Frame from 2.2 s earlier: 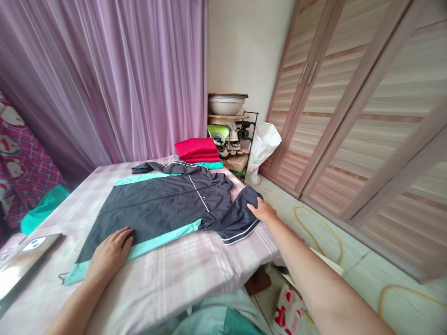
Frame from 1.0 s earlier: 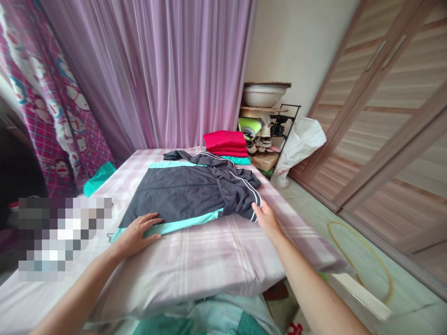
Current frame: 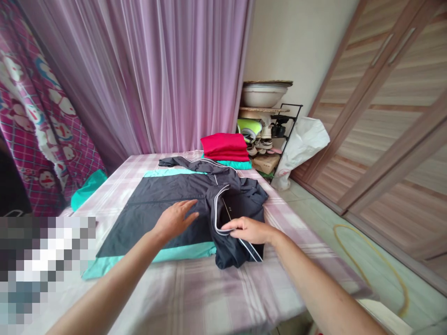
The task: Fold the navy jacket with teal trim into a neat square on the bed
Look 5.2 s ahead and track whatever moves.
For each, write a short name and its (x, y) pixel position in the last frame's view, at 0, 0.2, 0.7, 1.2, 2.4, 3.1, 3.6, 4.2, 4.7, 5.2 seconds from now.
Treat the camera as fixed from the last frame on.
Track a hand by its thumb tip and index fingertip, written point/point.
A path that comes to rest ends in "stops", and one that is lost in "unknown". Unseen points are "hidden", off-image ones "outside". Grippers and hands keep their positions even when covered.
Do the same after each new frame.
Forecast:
navy jacket with teal trim: (189, 197) (184, 196) (190, 205) (184, 206) (186, 200) (191, 204) (193, 206) (199, 195) (198, 197) (197, 200)
left hand: (195, 215)/(197, 202) (201, 210)/(216, 198) (159, 194)/(166, 189) (176, 165)/(179, 156) (199, 228)/(201, 223) (161, 263)/(170, 236) (116, 272)/(136, 246) (135, 203)/(134, 196) (128, 216)/(120, 211) (114, 234)/(111, 221)
right hand: (231, 232)/(219, 230) (237, 252)/(222, 255) (261, 234)/(250, 227) (254, 224)/(257, 229) (275, 216)/(273, 208) (247, 224)/(242, 210) (258, 215)/(250, 214) (247, 171)/(247, 168) (254, 206)/(252, 208) (257, 217)/(256, 217)

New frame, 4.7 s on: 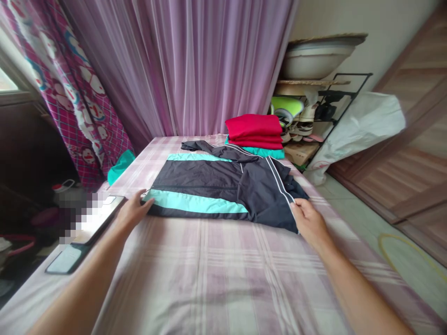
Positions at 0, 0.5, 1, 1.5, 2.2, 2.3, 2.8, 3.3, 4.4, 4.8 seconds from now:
left hand: (153, 197)/(146, 191) (142, 213)/(139, 199) (154, 204)/(152, 202) (150, 202)/(148, 204) (149, 202)/(144, 193) (148, 202)/(145, 192) (157, 208)/(156, 198) (198, 223)/(202, 210) (200, 192)/(198, 188) (243, 162)/(239, 166)
right hand: (290, 204)/(286, 205) (289, 216)/(288, 215) (254, 165)/(250, 159) (255, 152)/(256, 145) (288, 210)/(289, 202) (293, 208)/(291, 201) (290, 221)/(283, 209) (255, 212)/(254, 200) (261, 211)/(261, 199) (259, 211)/(260, 199)

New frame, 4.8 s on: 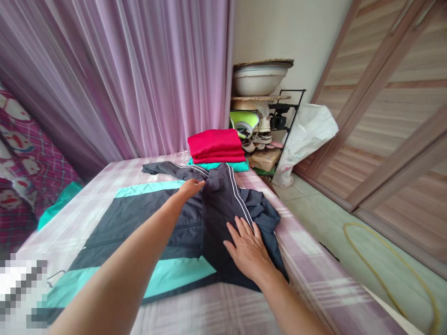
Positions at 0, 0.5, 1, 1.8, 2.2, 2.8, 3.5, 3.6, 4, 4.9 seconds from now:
navy jacket with teal trim: (185, 226) (182, 223) (185, 228) (170, 229) (180, 231) (185, 231) (180, 232) (184, 232) (182, 242) (182, 231)
left hand: (206, 183)/(203, 188) (192, 174)/(190, 171) (230, 186)/(235, 188) (155, 187)/(158, 191) (92, 273)/(110, 267) (80, 300)/(105, 273) (78, 310)/(105, 277) (67, 310)/(101, 277) outside/(92, 304) (142, 267)/(145, 246)
right hand: (226, 240)/(227, 224) (225, 241)/(226, 224) (224, 242)/(226, 224) (249, 244)/(241, 225) (266, 263)/(255, 255) (270, 267)/(256, 262) (275, 276)/(253, 264) (274, 271)/(254, 262) (280, 276)/(261, 268) (215, 254)/(210, 235)

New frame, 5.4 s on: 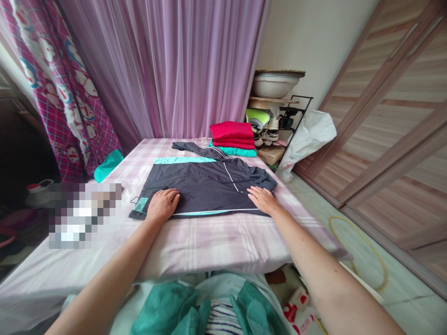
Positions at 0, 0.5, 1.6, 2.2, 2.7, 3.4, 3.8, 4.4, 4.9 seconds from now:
left hand: (179, 196)/(180, 195) (175, 198)/(174, 202) (166, 198)/(169, 198) (180, 188)/(179, 187) (178, 190)/(178, 188) (177, 193)/(178, 188) (178, 189)/(179, 187) (150, 214)/(155, 211) (142, 214)/(155, 210)
right hand: (250, 195)/(247, 190) (250, 196)/(247, 191) (251, 197)/(246, 193) (206, 195)/(203, 189) (212, 196)/(207, 192) (213, 196)/(207, 190) (211, 194)/(207, 191) (259, 214)/(249, 209) (263, 208)/(251, 209)

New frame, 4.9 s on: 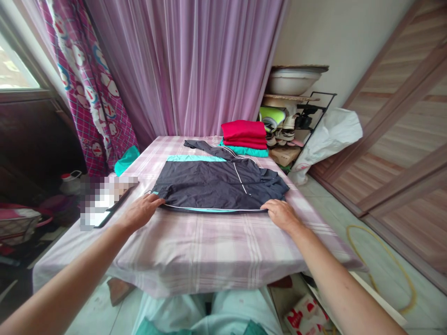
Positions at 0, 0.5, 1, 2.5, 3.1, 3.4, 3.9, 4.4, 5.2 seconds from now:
left hand: (154, 206)/(167, 204) (176, 192)/(178, 192) (185, 192)/(184, 184) (185, 193)/(183, 186) (186, 193)/(184, 186) (185, 194)/(183, 186) (184, 195)/(183, 186) (184, 194)/(182, 186) (180, 199)/(182, 195)
right hand: (271, 210)/(259, 210) (236, 196)/(230, 192) (219, 192)/(218, 185) (221, 193)/(219, 187) (222, 194)/(219, 188) stops

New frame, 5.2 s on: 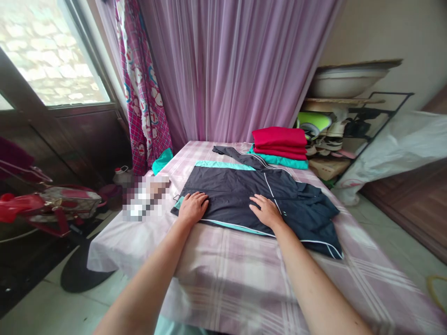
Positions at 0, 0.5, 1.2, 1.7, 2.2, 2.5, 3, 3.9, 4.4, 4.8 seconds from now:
left hand: (207, 201)/(209, 197) (206, 201)/(208, 198) (209, 196)/(206, 200) (208, 192)/(205, 198) (208, 191)/(205, 196) (207, 192)/(205, 194) (209, 191)/(206, 192) (209, 192)/(207, 189) (203, 192)/(199, 191) (203, 194)/(201, 189)
right hand: (251, 205)/(248, 199) (251, 206)/(249, 200) (251, 207)/(247, 200) (251, 208)/(247, 201) (251, 205)/(248, 198) (250, 206)/(247, 198) (249, 206)/(247, 198) (294, 225)/(295, 225) (289, 212)/(291, 216) (286, 208)/(283, 202)

